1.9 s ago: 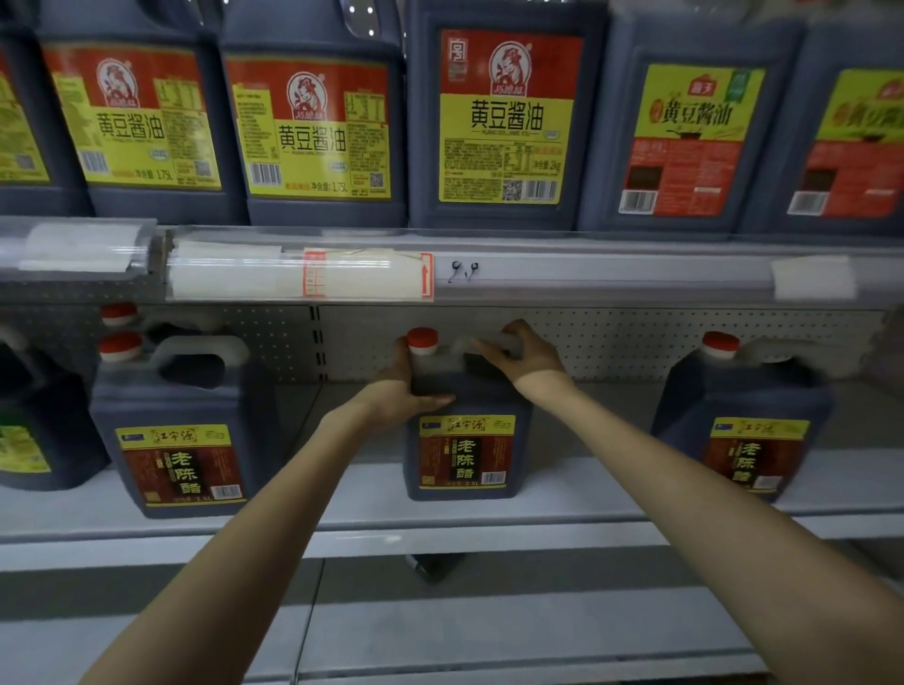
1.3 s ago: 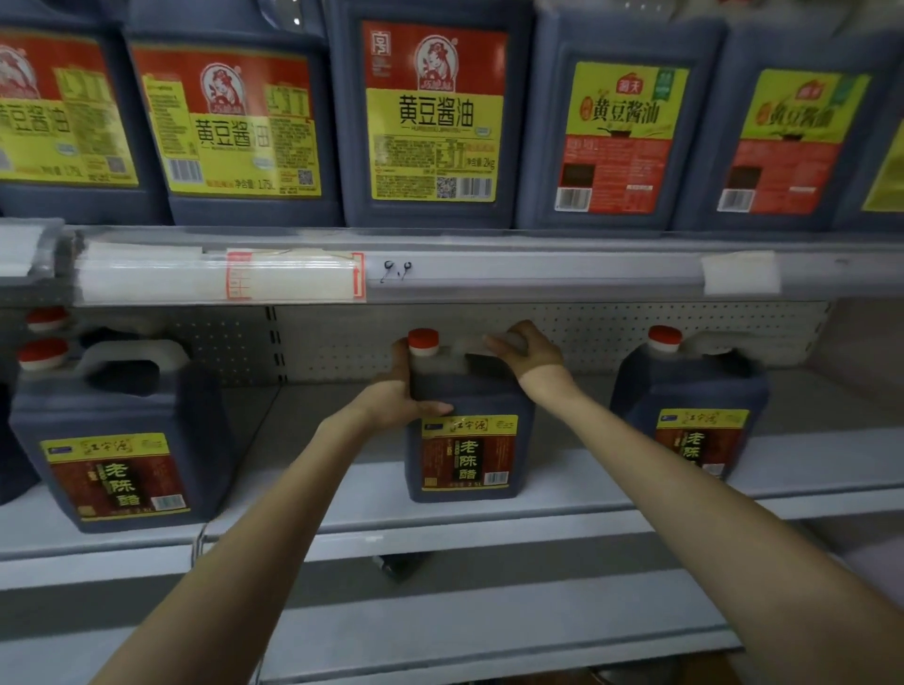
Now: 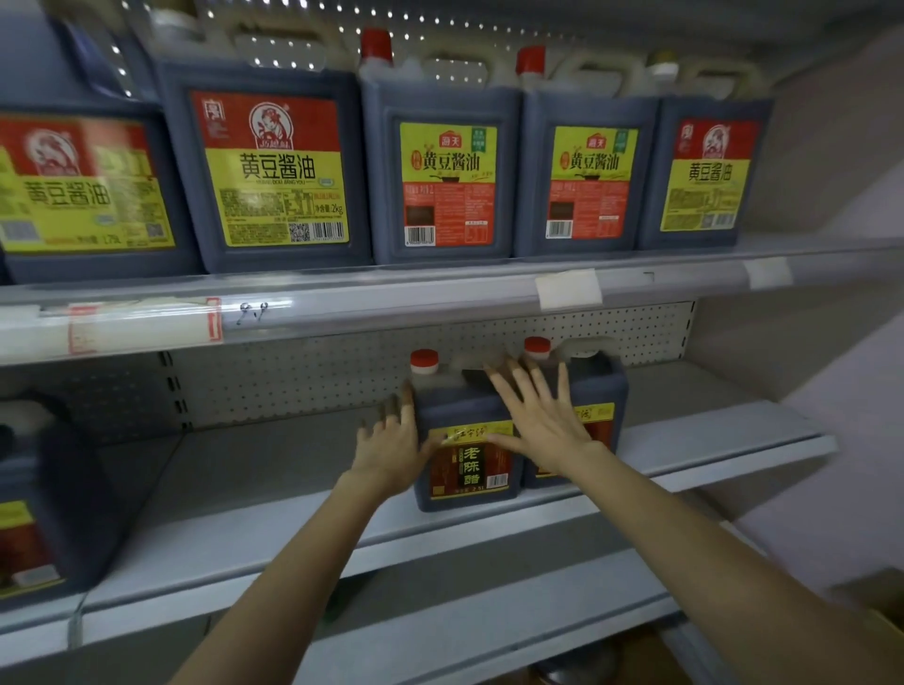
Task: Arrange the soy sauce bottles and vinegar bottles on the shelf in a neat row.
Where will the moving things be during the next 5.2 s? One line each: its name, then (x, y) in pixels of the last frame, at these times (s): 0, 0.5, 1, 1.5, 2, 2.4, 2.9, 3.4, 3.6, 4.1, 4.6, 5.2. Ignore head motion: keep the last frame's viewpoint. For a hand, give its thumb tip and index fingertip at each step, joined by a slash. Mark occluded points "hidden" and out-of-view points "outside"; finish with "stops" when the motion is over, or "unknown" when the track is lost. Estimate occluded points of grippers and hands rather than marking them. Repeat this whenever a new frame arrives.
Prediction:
red-capped dark aged vinegar jug: (40, 516) (40, 516) (40, 516) (40, 516) (5, 516) (8, 519) (16, 513) (131, 492) (190, 482) (298, 465) (339, 457) (354, 455)
left hand: (445, 428)/(406, 380) (375, 529)/(331, 454) (91, 558)/(53, 477) outside outside outside outside (64, 474)/(43, 422) (128, 464)/(105, 407) (256, 441)/(235, 397) (304, 434)/(281, 390) (322, 435)/(304, 429)
right hand: (480, 428)/(491, 358) (462, 491)/(475, 408) (227, 550)/(265, 450) outside/(71, 430) outside/(63, 408) outside/(78, 413) outside/(78, 414) (104, 476)/(175, 395) (170, 464)/(230, 388) (332, 417)/(373, 338) (396, 429)/(429, 347) (402, 446)/(429, 351)

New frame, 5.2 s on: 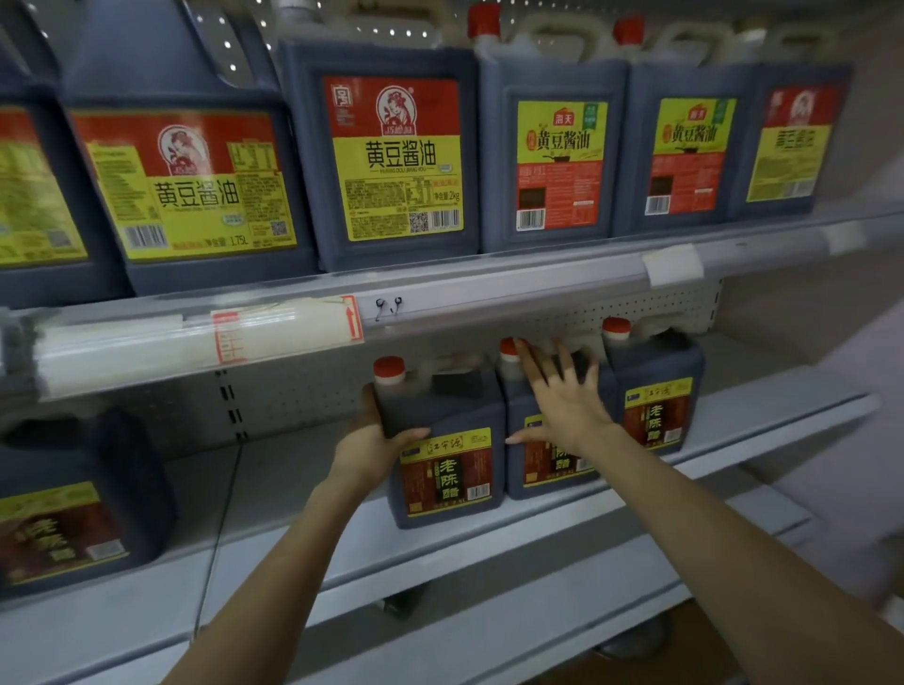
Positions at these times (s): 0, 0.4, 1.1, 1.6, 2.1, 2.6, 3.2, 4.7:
red-capped dark aged vinegar jug: (71, 501) (71, 501) (71, 501) (71, 501) (71, 501) (61, 501) (74, 499) (248, 506)
left hand: (424, 430)/(403, 426) (377, 483)/(344, 429) outside outside outside (10, 477)/outside (10, 483)/outside (163, 501)/(179, 471)
right hand: (501, 435)/(525, 338) (535, 444)/(544, 386) (293, 644)/(319, 513) (108, 569)/(156, 474) (29, 513)/(97, 447) outside/(98, 422) outside/(103, 401) (259, 390)/(283, 365)

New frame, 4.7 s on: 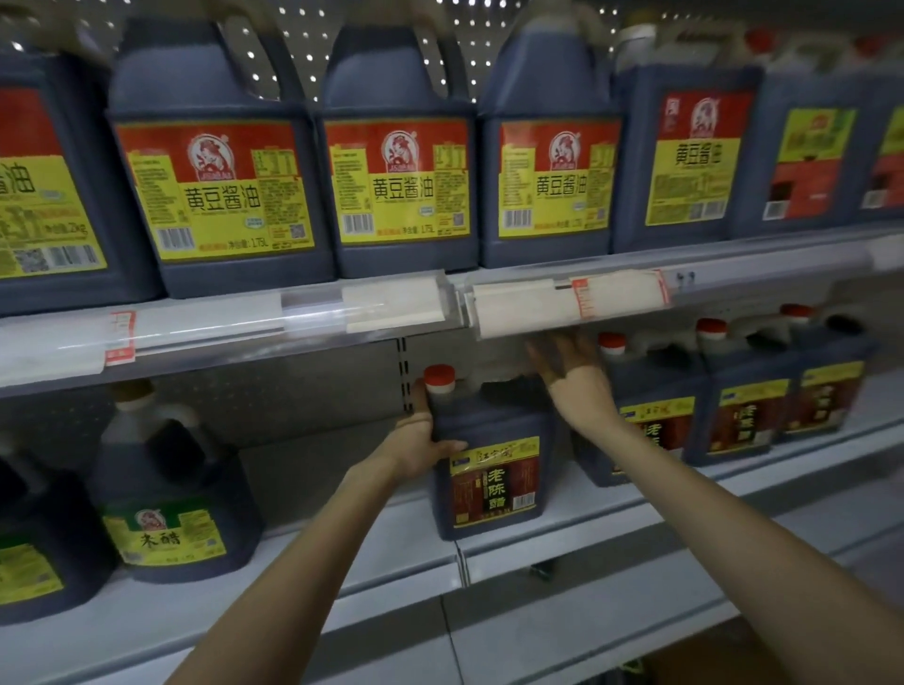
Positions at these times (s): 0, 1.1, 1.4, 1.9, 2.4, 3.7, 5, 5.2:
red-capped dark aged vinegar jug: (490, 455) (542, 439) stops
green-labeled rice vinegar bottle: (172, 491) (172, 491) (172, 491) (172, 491) (172, 491) (184, 489) (294, 481) (321, 476)
left hand: (465, 439)/(462, 418) (530, 423)/(490, 364) (530, 422)/(495, 374) (485, 437)/(444, 376) (191, 543)/(171, 475) (126, 508)/(96, 400) (252, 465)/(260, 418) (289, 456)/(289, 413)
right hand: (533, 351)/(539, 333) (591, 385)/(626, 326) (588, 387)/(624, 328) (557, 413)/(546, 355) (316, 518)/(346, 415) (133, 514)/(196, 403) (263, 481)/(289, 457) (304, 438)/(333, 427)

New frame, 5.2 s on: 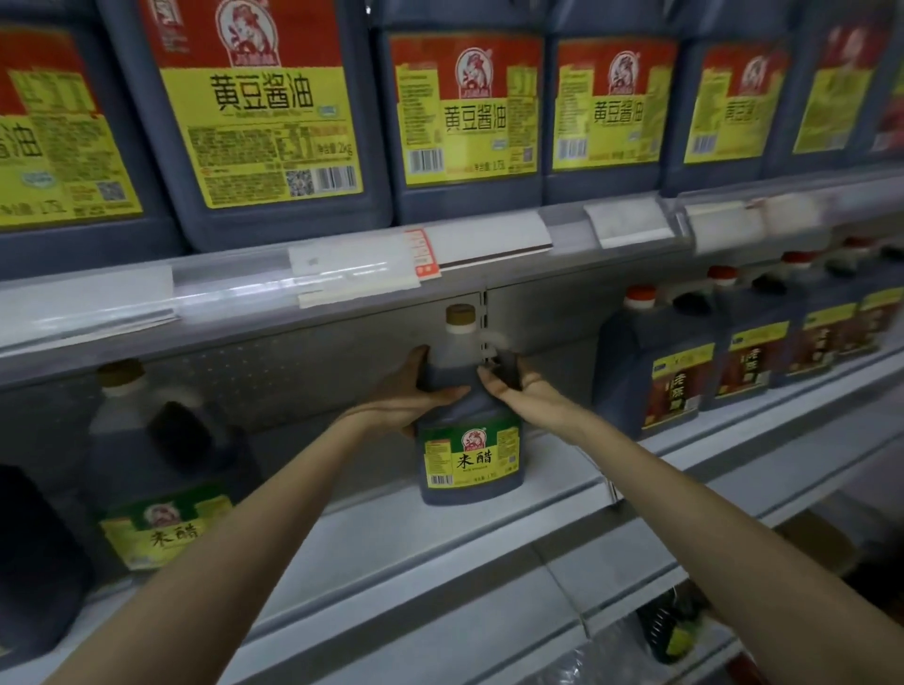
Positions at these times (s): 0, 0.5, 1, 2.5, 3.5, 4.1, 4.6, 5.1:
green-labeled rice vinegar bottle: (468, 417) (529, 408) (573, 394) (578, 387) stops
green-labeled rice vinegar bottle: (162, 480) (162, 480) (162, 480) (162, 480) (185, 481) (200, 478) (282, 468) (317, 462)
left hand: (469, 390)/(441, 356) (543, 375)/(498, 338) (583, 361)/(541, 332) (351, 440)/(333, 395) (161, 429)/(128, 375) (170, 437)/(142, 410) (242, 447)/(231, 414) (322, 405)/(293, 382)
right hand: (478, 373)/(484, 367) (584, 334)/(613, 291) (623, 324)/(644, 285) (427, 407)/(447, 370) (145, 504)/(224, 391) (144, 516)/(217, 441) (273, 499)/(289, 425) (415, 390)/(439, 338)

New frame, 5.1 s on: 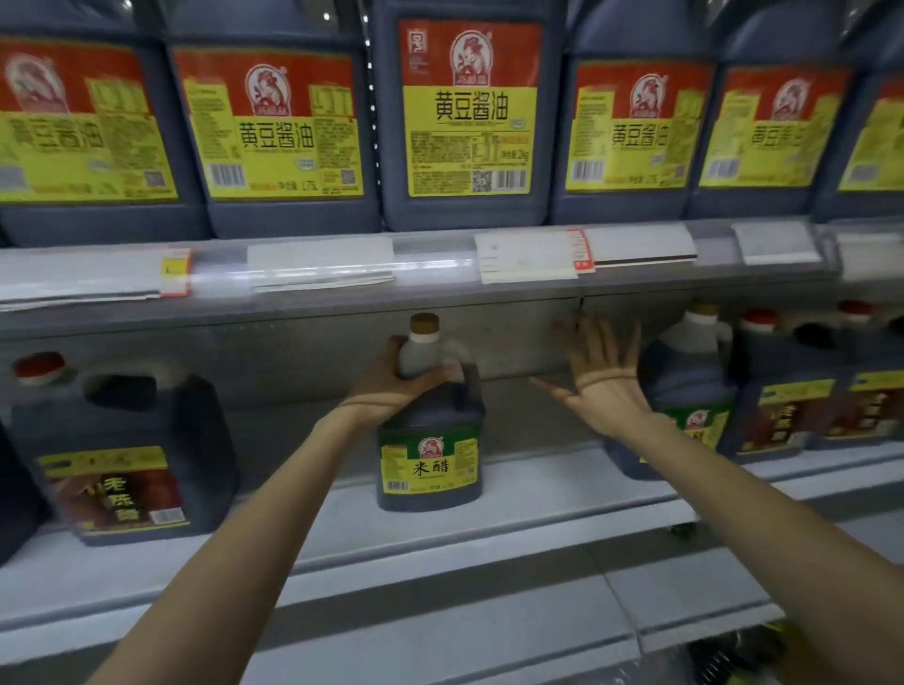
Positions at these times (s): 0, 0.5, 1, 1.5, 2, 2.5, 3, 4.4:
green-labeled rice vinegar bottle: (429, 424) (444, 426) (524, 426) (575, 418) (572, 418) (572, 414) (587, 412) (582, 413)
left hand: (450, 373)/(423, 351) (472, 349)/(438, 349) (542, 351)/(518, 344) (597, 342)/(566, 339) (591, 377)/(547, 358) (587, 371)/(552, 354) (606, 370)/(562, 354) (376, 467)/(352, 404)
right hand: (530, 374)/(550, 332) (633, 437)/(636, 389) (661, 385)/(702, 323) (679, 386)/(723, 310) (665, 370)/(699, 301) (655, 373)/(714, 298) (666, 363)/(710, 300) (594, 483)/(630, 412)

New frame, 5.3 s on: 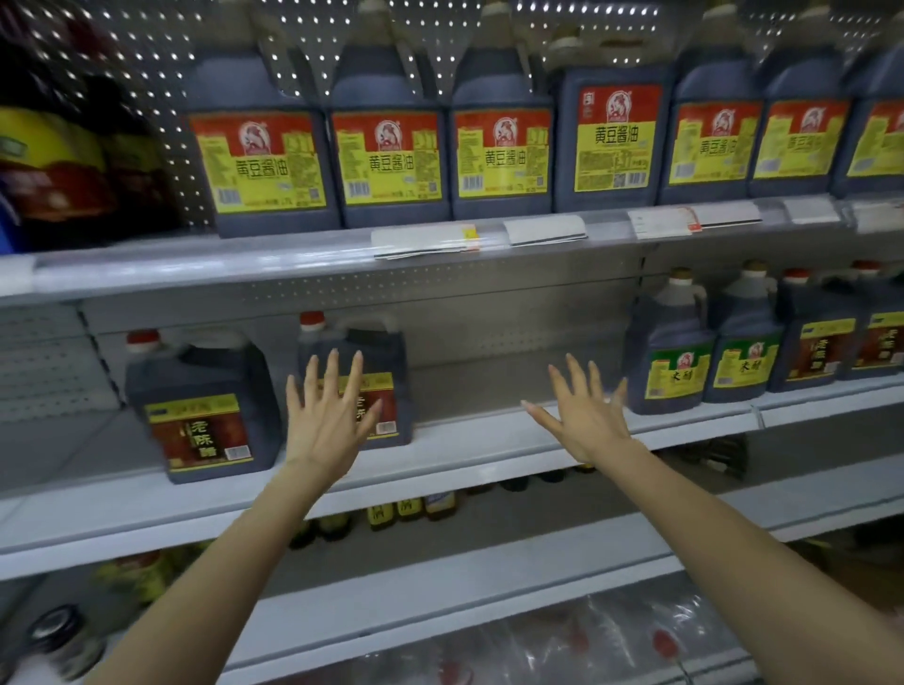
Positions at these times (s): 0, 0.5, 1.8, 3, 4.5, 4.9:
red-capped dark aged vinegar jug: (360, 384) (360, 384) (378, 392) (438, 399) (473, 388) (500, 384)
left hand: (378, 396)/(354, 350) (308, 349)/(272, 306) (347, 322)/(334, 317) (404, 332)/(391, 323) (462, 322)/(440, 326) (488, 323)/(467, 320)
right hand: (528, 402)/(551, 362) (364, 369)/(412, 342) (394, 318)/(408, 315) (448, 319)/(457, 315) (501, 309)/(507, 309) (527, 308)/(532, 307)

